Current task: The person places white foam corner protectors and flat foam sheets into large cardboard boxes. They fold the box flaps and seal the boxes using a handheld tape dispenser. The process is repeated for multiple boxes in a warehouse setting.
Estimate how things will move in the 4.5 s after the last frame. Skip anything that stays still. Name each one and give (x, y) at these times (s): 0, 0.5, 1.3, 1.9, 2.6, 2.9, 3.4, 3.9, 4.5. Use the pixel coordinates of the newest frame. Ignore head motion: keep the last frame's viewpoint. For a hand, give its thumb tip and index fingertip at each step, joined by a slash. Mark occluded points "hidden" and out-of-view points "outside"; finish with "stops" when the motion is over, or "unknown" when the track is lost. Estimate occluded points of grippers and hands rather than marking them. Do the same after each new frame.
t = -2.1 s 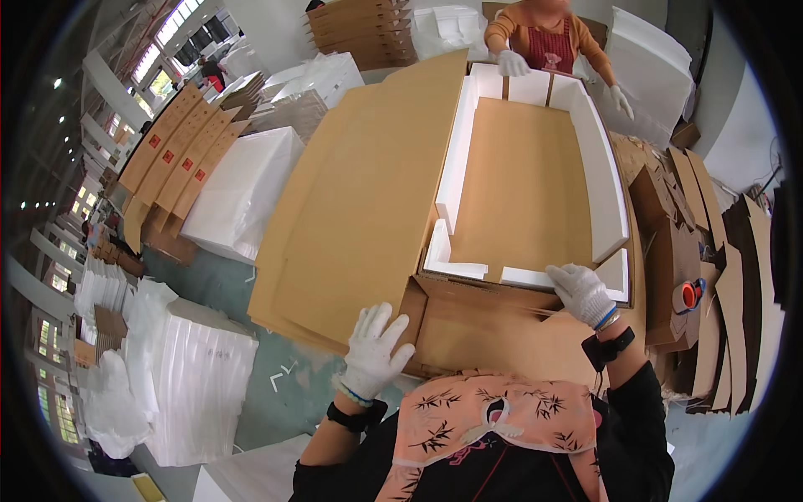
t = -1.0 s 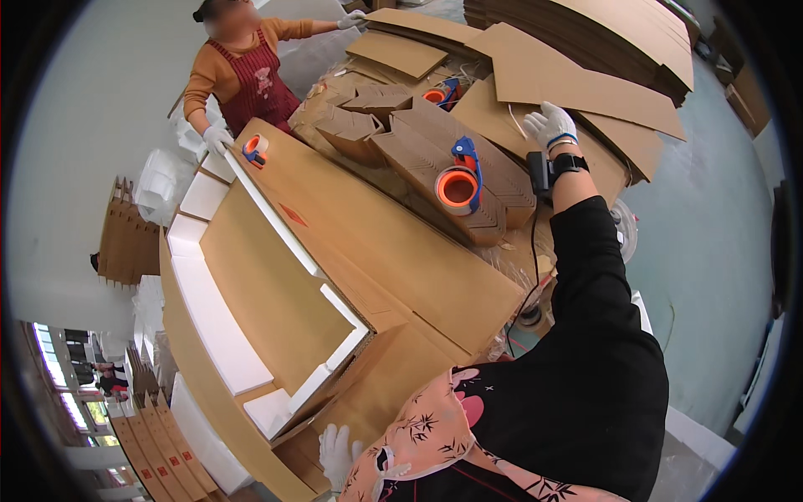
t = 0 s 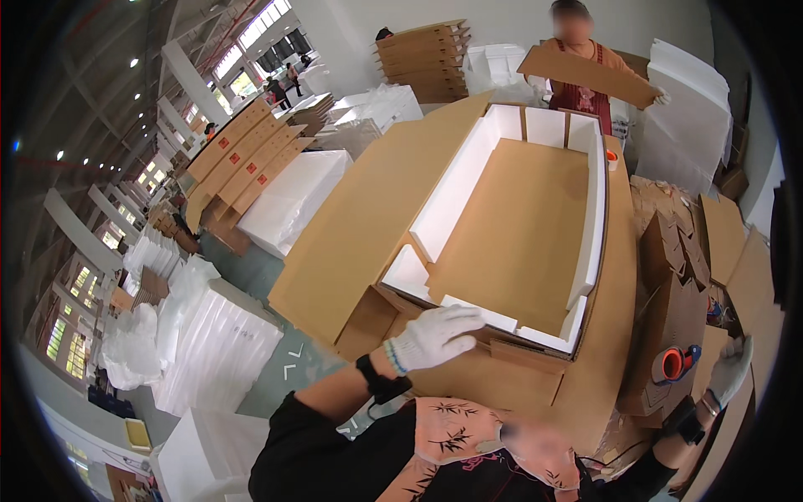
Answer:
long cardboard insert strip: (753, 307) (497, 243) (419, 223) (437, 252) (467, 305) (464, 302) (448, 297) stops
left hand: (471, 343)/(479, 322) (433, 241)/(447, 237) (324, 225)/(334, 216) (366, 236)/(367, 225) (419, 278)/(424, 253) (405, 275)/(403, 252) (228, 415)/(218, 410) (219, 468)/(210, 472) (209, 475)/(205, 475)
right hand: (746, 347)/(744, 340) (487, 284)/(483, 284) (587, 287)/(603, 272) (572, 303)/(587, 290) (534, 327)/(539, 331) (532, 326)/(536, 326) (543, 316)/(546, 292) (378, 392)/(379, 373) (246, 426)/(253, 415)

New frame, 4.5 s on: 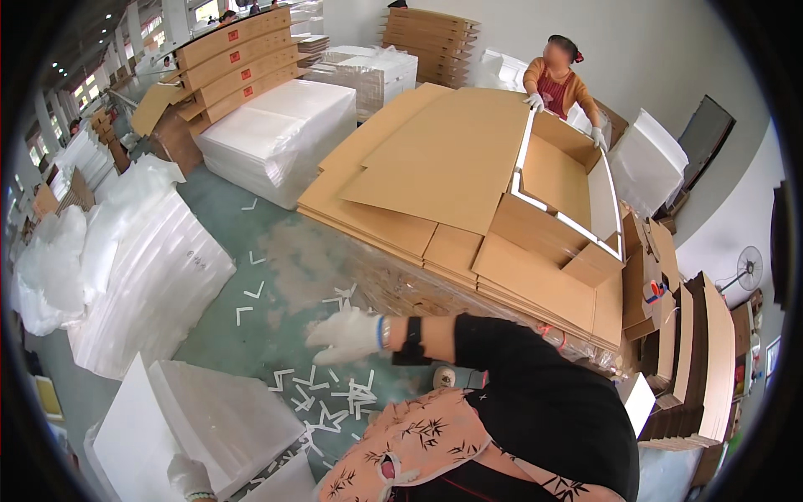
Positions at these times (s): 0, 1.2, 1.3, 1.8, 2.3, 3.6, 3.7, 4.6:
flat white foam sheet: (136, 439) (634, 168) (661, 175) (596, 159) (566, 173) (568, 170) (568, 170) hidden
left hand: (193, 463)/(185, 463) (528, 250)/(531, 228) (539, 230)/(544, 205) (527, 230)/(521, 214) (530, 232)/(526, 219) (328, 349)/(321, 355) (325, 328)/(321, 331) (372, 249)/(363, 261)
right hand: (322, 361)/(318, 345) (652, 250)/(648, 243) (666, 243)/(666, 238) (605, 233)/(608, 212) (588, 248)/(569, 235) (582, 234)/(576, 227) (588, 230)/(583, 220) (543, 347)/(543, 346)

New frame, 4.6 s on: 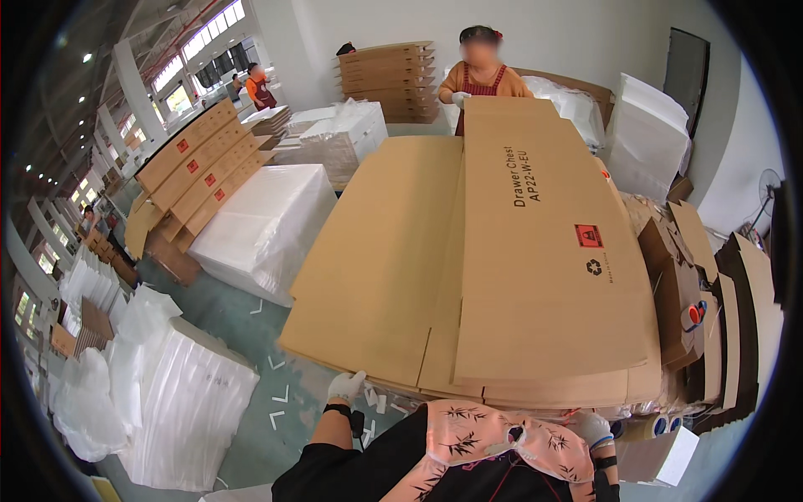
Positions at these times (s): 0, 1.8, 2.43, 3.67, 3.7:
foam-lined cardboard box: (540, 251) (255, 193) stops
large printed cardboard box blank: (427, 276) (427, 276) (476, 269) (472, 262) (473, 261)
left hand: (364, 371)/(361, 380) (187, 488)/(123, 446) (313, 352)/(318, 350) (326, 351)/(334, 347) (326, 351)/(334, 346)
right hand: (568, 427)/(570, 422) (453, 376)/(450, 367) (462, 339)/(470, 337) (457, 333)/(468, 326) (457, 332)/(468, 326)

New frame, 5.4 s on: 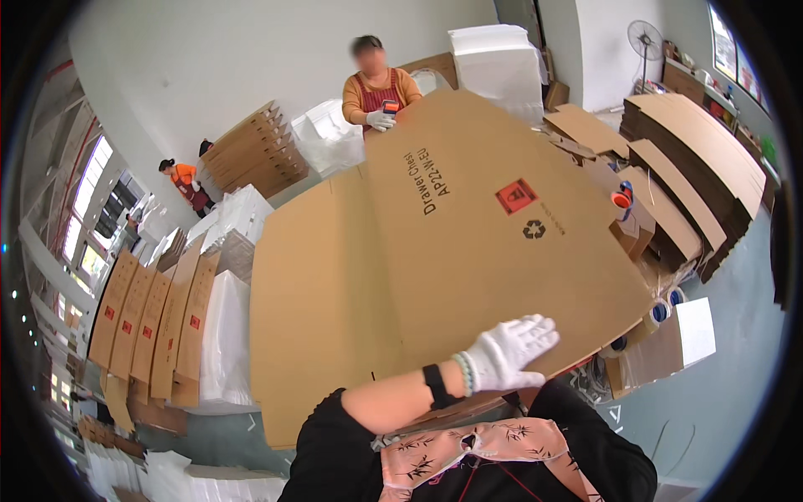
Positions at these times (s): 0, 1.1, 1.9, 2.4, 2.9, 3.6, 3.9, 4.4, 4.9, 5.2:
large printed cardboard box blank: (452, 245) (449, 269) (447, 264) (476, 266) (472, 263) (465, 254) (460, 253) (442, 273) (431, 281) (430, 281)
orange and blue tape dispenser: (621, 200) (621, 200) (621, 200) (621, 200) (619, 207) (591, 263) (589, 299) (579, 362) (381, 368) (375, 309)
left hand: (539, 376)/(551, 332) (390, 337)/(397, 345) (409, 325)/(416, 332) (424, 333)/(419, 296) (415, 338)/(410, 300) (426, 341)/(417, 305) (433, 339)/(423, 301) (429, 339)/(443, 301) (434, 340)/(444, 300) (436, 339)/(446, 299)
right hand: (490, 349)/(499, 336) (583, 274)/(601, 263) (583, 277)/(577, 280) (569, 253)/(557, 259) (625, 211)/(629, 214) (591, 257)/(579, 251) (578, 334)/(582, 321) (564, 314)/(561, 307) (386, 361)/(396, 348) (366, 343)/(375, 321)

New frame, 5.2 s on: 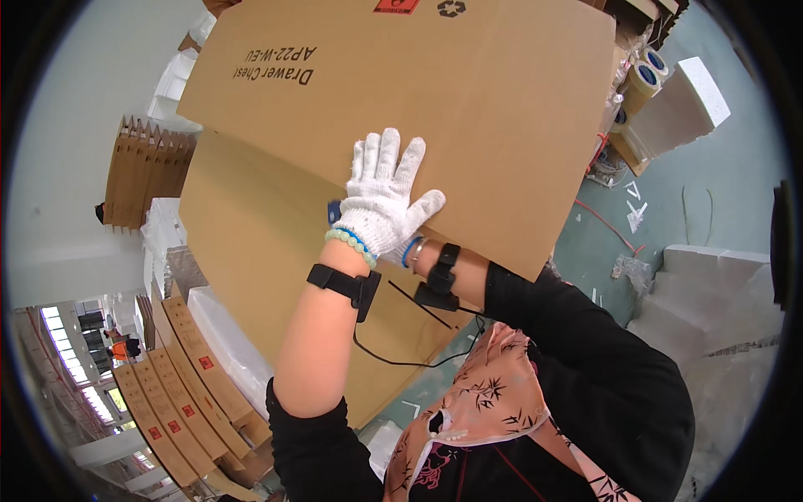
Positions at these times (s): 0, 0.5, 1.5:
large printed cardboard box blank: (376, 138) (376, 106) (342, 84)
orange and blue tape dispenser: (336, 213) (603, 214) outside
left hand: (435, 198)/(413, 141) (426, 199)/(403, 147) (399, 341)/(369, 353)
right hand: (355, 259)/(347, 226) (610, 211)/(599, 203) outside

